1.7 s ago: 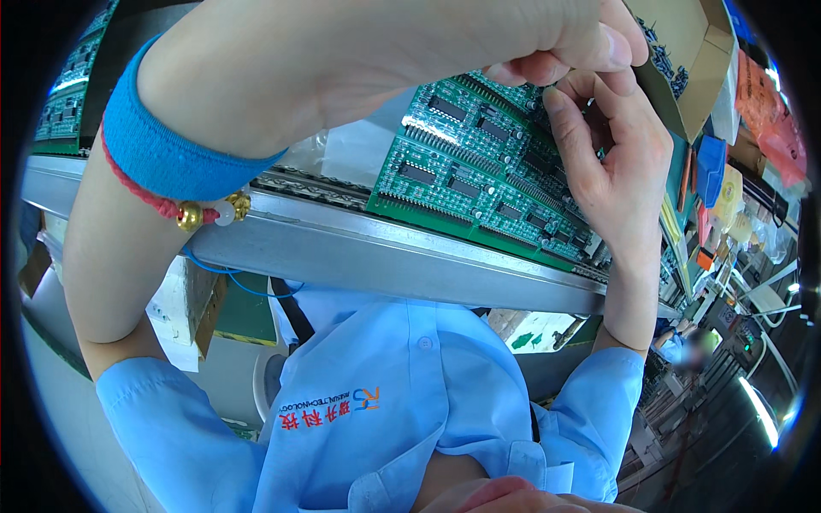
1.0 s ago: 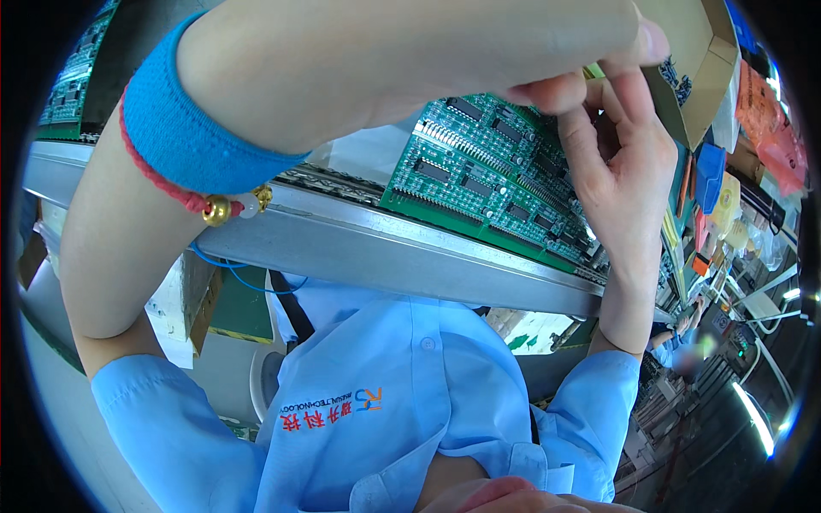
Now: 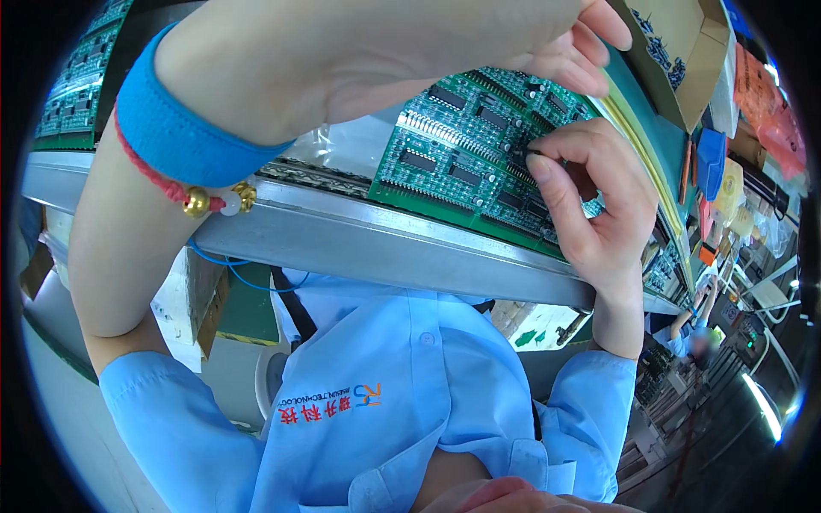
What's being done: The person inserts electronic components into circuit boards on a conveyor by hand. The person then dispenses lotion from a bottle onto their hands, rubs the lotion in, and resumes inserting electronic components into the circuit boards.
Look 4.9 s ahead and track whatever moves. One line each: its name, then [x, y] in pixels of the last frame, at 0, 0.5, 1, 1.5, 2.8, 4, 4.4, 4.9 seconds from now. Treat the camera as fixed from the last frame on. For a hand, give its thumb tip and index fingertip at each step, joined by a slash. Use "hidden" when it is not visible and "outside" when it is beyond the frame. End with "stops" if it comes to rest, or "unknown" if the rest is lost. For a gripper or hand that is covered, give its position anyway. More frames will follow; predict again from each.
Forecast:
green circuit board panel: [518, 144] [518, 144] [518, 144] [518, 144] [518, 144] [633, 236] [656, 250] [663, 262]
green circuit board panel: [77, 80] [77, 80] [77, 80] [77, 80] [77, 80] [77, 80] hidden [97, 63]
small black capacitor: hidden hidden hidden [617, 161] [496, 195] hidden hidden hidden
left hand: [602, 9]/[573, 28] [564, 14]/[547, 40] [634, 66]/[612, 81] [616, 139]/[577, 152] [466, 93]/[418, 89] [603, 198]/[579, 165] unknown
right hand: [539, 163]/[544, 156] [531, 151]/[537, 143] [560, 150]/[573, 133] [610, 157]/[632, 148] [514, 197]/[522, 198] [558, 276]/[584, 253] [596, 279]/[615, 261] [623, 271]/[633, 258]

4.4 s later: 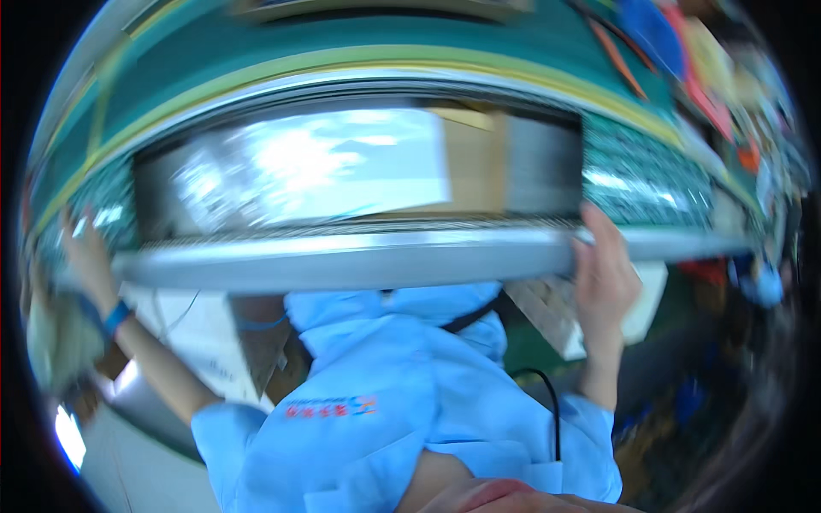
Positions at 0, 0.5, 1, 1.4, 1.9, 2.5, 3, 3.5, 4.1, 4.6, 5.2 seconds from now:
green circuit board panel: [645, 177] [680, 192] [701, 195] stops
green circuit board panel: [97, 212] [132, 189] [248, 162] [366, 153] stops
handful of small black capacitors: hidden hidden hidden hidden hidden hidden [339, 15] [287, 85] [266, 124] hidden hidden
small black capacitor: hidden hidden hidden hidden hidden hidden [441, 93] [419, 104] hidden hidden hidden
small black capacitor: hidden hidden hidden hidden hidden hidden [472, 74] [464, 80] [452, 88] [507, 124] [528, 108]
left hand: [93, 207]/[77, 197] [104, 204]/[93, 209] [187, 199]/[162, 173] [278, 84]/[261, 54] outside outside outside [314, 42]/[343, 51] [296, 81]/[306, 91] [301, 116]/[295, 104] [301, 114]/[303, 102]
right hand: [581, 242]/[591, 212] [633, 224]/[641, 204] [583, 64]/[582, 33] outside outside outside/[438, 4] [439, 104]/[434, 92] [432, 103]/[435, 92] [440, 101]/[429, 91] [497, 133]/[495, 112] [533, 114]/[517, 95]

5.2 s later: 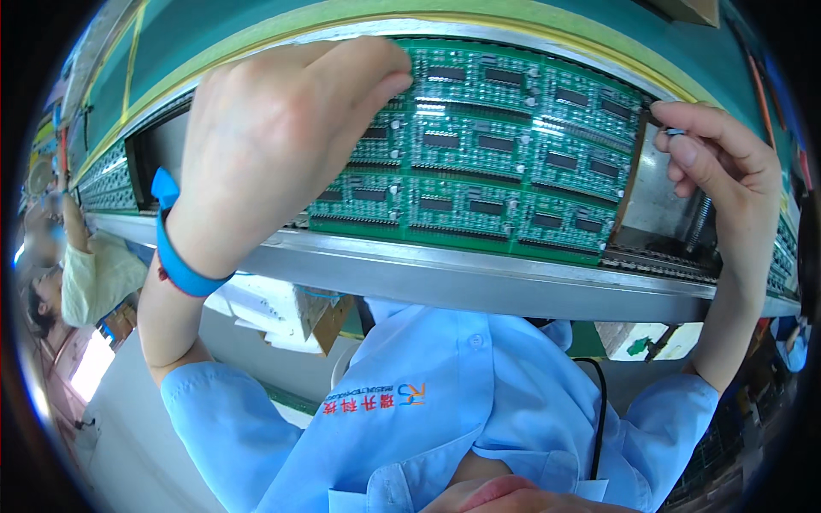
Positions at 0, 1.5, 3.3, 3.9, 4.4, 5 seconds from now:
handful of small black capacitors: hidden hidden hidden [407, 95] [365, 154] [316, 155]
small black capacitor: hidden hidden hidden [649, 172] [627, 172] [630, 183]
left hand: [375, 82]/[379, 64] [417, 65]/[452, 81] [483, 149]/[510, 138] [447, 95]/[456, 102] [406, 74]/[453, 108] [388, 117]/[431, 123]

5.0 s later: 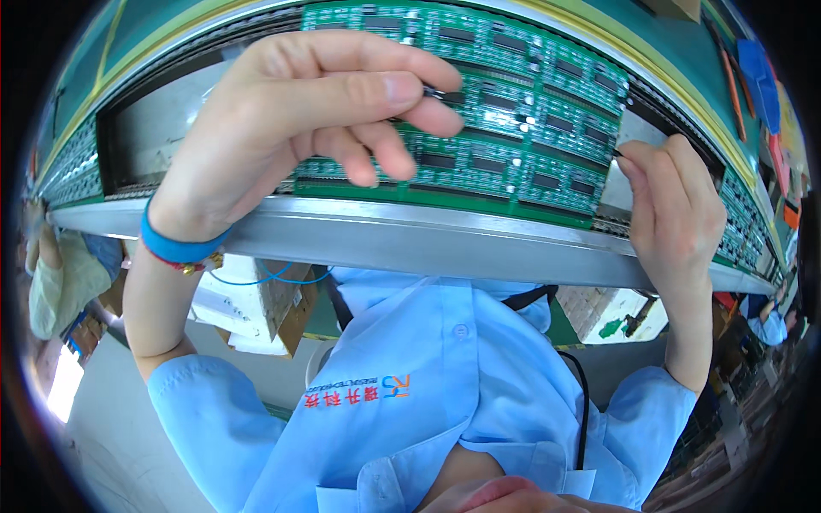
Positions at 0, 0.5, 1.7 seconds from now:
handful of small black capacitors: [313, 108] [275, 116] hidden
small black capacitor: [432, 92] [365, 93] hidden
small black capacitor: hidden [667, 171] [624, 185]
left hand: [407, 64]/[440, 81] [338, 107]/[342, 86] [307, 56]/[324, 58]
right hand: [629, 164]/[634, 152] [654, 175]/[653, 153] [626, 193]/[614, 171]

